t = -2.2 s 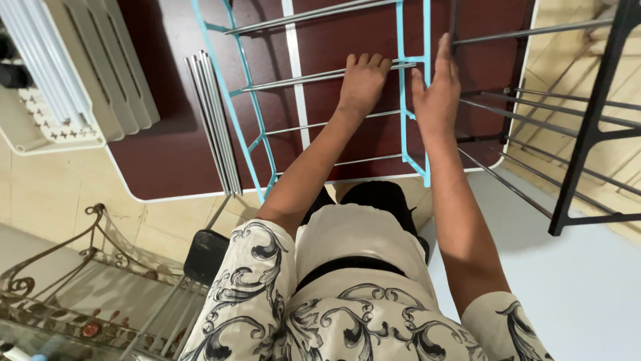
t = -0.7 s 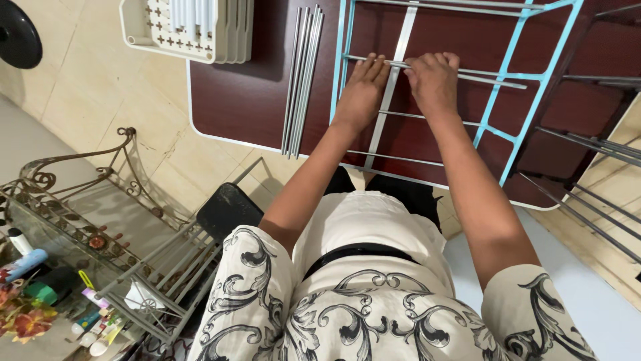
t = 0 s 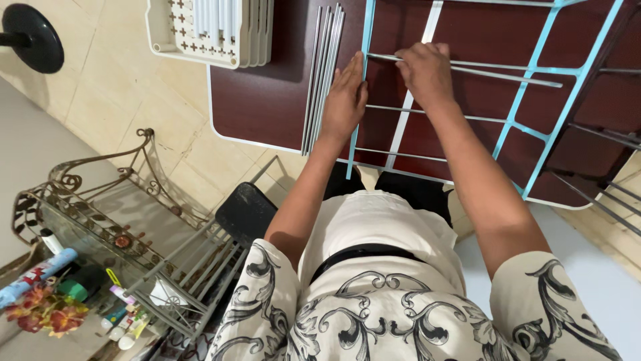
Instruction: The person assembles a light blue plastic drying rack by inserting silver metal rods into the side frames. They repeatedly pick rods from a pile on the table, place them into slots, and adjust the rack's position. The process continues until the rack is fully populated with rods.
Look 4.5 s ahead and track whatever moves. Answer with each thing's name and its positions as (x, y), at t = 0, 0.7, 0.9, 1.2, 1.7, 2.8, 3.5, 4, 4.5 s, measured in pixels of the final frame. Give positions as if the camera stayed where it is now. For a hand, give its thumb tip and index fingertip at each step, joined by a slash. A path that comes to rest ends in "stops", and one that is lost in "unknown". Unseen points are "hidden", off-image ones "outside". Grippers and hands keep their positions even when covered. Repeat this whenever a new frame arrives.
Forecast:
light blue rack with metal rods: (456, 68) (457, 67) (455, 64) (456, 64) (490, 70) stops
silver metal rod: (466, 70) (465, 69) (462, 76) (459, 78) (474, 95) (393, 110) (356, 122) (349, 97) (348, 90)
left hand: (364, 85)/(359, 52) (361, 90)/(358, 56) (361, 89)/(358, 55) (361, 87)/(359, 52) (368, 85)/(378, 78) (364, 119)/(372, 105) (338, 142)/(335, 133) (333, 129)/(329, 125) (339, 123)/(334, 116)
right hand: (398, 63)/(398, 54) (379, 67)/(374, 57) (378, 67)/(373, 57) (380, 66)/(377, 57) (387, 88)/(386, 73) (457, 120)/(460, 109) (400, 100)/(400, 94) (368, 61)/(364, 62) (352, 49)/(349, 49)

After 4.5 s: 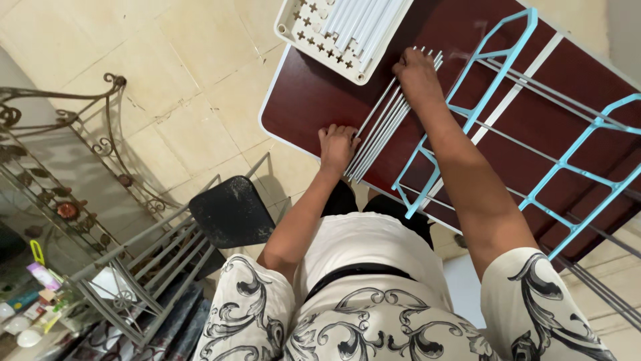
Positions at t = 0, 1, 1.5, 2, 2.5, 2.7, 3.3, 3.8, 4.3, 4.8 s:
light blue rack with metal rods: (511, 138) (511, 138) (511, 138) (511, 138) (511, 138) (511, 138) (511, 138) (511, 138) (580, 79) (578, 77)
silver metal rod: (376, 109) (374, 110) (405, 61) stops
silver metal rod: (551, 93) (551, 93) (551, 93) (551, 93) (551, 93) (551, 93) (551, 93) (551, 93) outside (638, 16)
left hand: (357, 139)/(354, 131) (361, 139)/(356, 130) (373, 129)/(371, 119) (426, 123)/(427, 111) (489, 123)/(503, 100) (509, 114)/(524, 89) (569, 55)/(587, 30) (610, 56)/(632, 34) outside outside
right hand: (400, 73)/(396, 71) (406, 73)/(398, 65) (411, 101)/(414, 86) (483, 141)/(497, 126) (548, 149)/(567, 132) (578, 142)/(599, 127) outside outside outside outside

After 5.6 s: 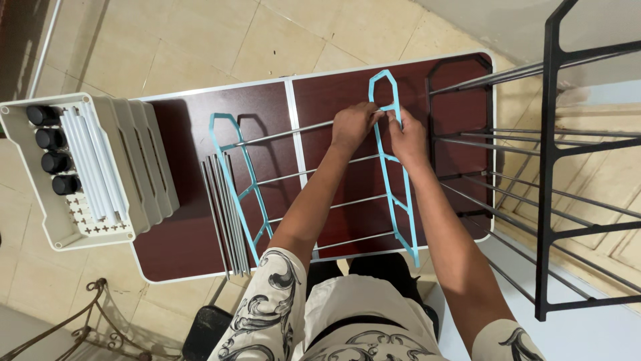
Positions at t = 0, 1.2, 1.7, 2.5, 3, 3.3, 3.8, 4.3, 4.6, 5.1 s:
light blue rack with metal rods: (319, 170) (331, 191) stops
silver metal rod: (302, 129) (311, 138) (316, 139) (318, 165) (296, 211) (281, 243) (292, 280) (272, 308) (245, 319) (224, 287)
left hand: (380, 113)/(374, 112) (329, 141)/(336, 129) (280, 154)/(285, 145) (288, 179)/(289, 174) (262, 226)/(267, 214) (252, 257)/(253, 246) (257, 291)/(256, 281) (246, 326)/(241, 316) (231, 330)/(225, 327) (233, 303)/(229, 300)
right hand: (392, 116)/(390, 105) (374, 138)/(370, 131) (375, 145)/(372, 141) (357, 164)/(353, 155) (336, 214)/(331, 206) (325, 242)/(324, 237) (330, 273)/(328, 270) (300, 290)/(297, 289) (270, 293)/(264, 291) (233, 257)/(230, 252)

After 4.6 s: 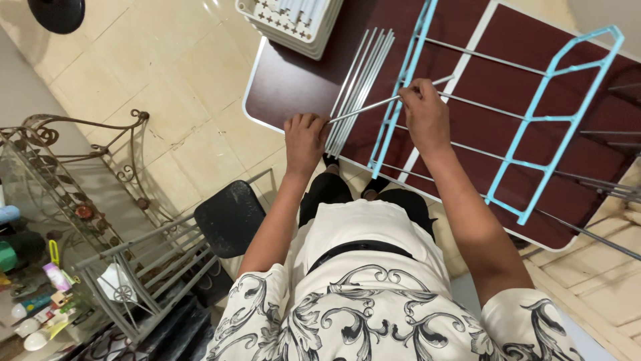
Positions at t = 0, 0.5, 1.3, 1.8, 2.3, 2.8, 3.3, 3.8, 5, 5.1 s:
light blue rack with metal rods: (481, 108) (481, 108) (481, 108) (481, 108) (481, 108) (481, 108) (481, 108) (481, 108) (431, 29) (435, 13)
silver metal rod: (366, 108) (283, 62) (272, 42) (270, 40) (244, 6) outside stops
left hand: (328, 126)/(326, 118) (310, 129)/(308, 124) (309, 124)/(307, 115) (309, 123)/(309, 115) (300, 106)/(305, 99) (305, 91)/(310, 78) (321, 98)/(325, 83) (323, 88)/(323, 67) (330, 41)/(328, 25) (328, 35)/(328, 20)
right hand: (400, 98)/(400, 91) (352, 74)/(350, 68) (341, 74)/(336, 67) (336, 77)/(334, 71) (325, 65)/(329, 51) (331, 74)/(339, 59) (376, 96)/(386, 83) (453, 123)/(468, 113) (499, 92)/(508, 86) (501, 91)/(512, 82)

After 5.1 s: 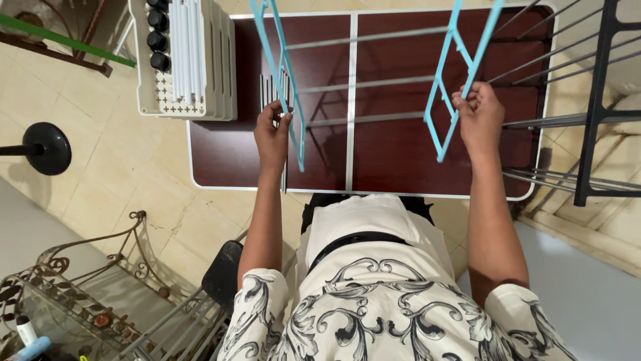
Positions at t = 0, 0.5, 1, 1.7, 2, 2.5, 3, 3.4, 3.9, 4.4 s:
light blue rack with metal rods: (371, 60) (371, 80) (373, 74) (374, 70) (372, 76) (367, 93) (366, 89) (369, 94) stops
left hand: (290, 114)/(285, 103) (292, 124)/(293, 112) (293, 128)/(292, 113) (261, 113)/(278, 108) (282, 119)/(280, 111) (287, 131)/(284, 127) (297, 140)/(295, 135) (305, 137)/(300, 136) (295, 136)/(292, 125) (304, 141)/(306, 125)
right hand: (457, 98)/(462, 88) (441, 111)/(445, 106) (441, 111)/(445, 109) (453, 109)/(443, 105) (459, 111)/(449, 105) (447, 122)/(454, 112) (438, 124)/(437, 120) (436, 127)/(434, 123) (442, 128)/(441, 111) (442, 125)/(442, 111)

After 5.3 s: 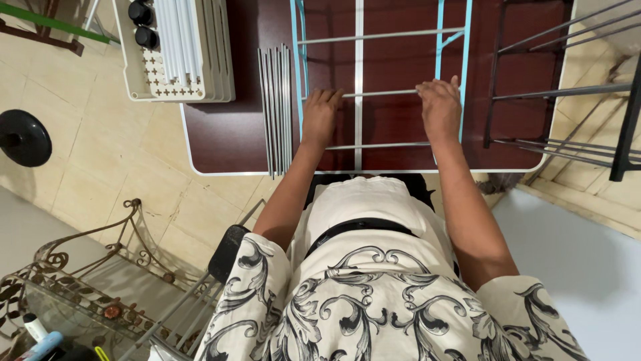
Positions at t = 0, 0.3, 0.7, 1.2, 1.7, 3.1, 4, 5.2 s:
light blue rack with metal rods: (379, 55) (380, 64) (381, 89) (381, 89) (373, 100) (362, 107) (357, 106) (359, 97)
left hand: (333, 105)/(340, 89) (333, 100)/(343, 83) (316, 131)/(329, 106) (313, 158)/(304, 142) (310, 168)/(304, 151) (297, 171)/(288, 145) (293, 158)/(292, 151) (316, 156)/(325, 148)
right hand: (422, 90)/(418, 88) (426, 85)/(422, 82) (404, 114)/(406, 102) (362, 151)/(362, 140) (327, 158)/(325, 149) (308, 158)/(303, 149) (309, 157)/(315, 155) (435, 148)/(448, 131)

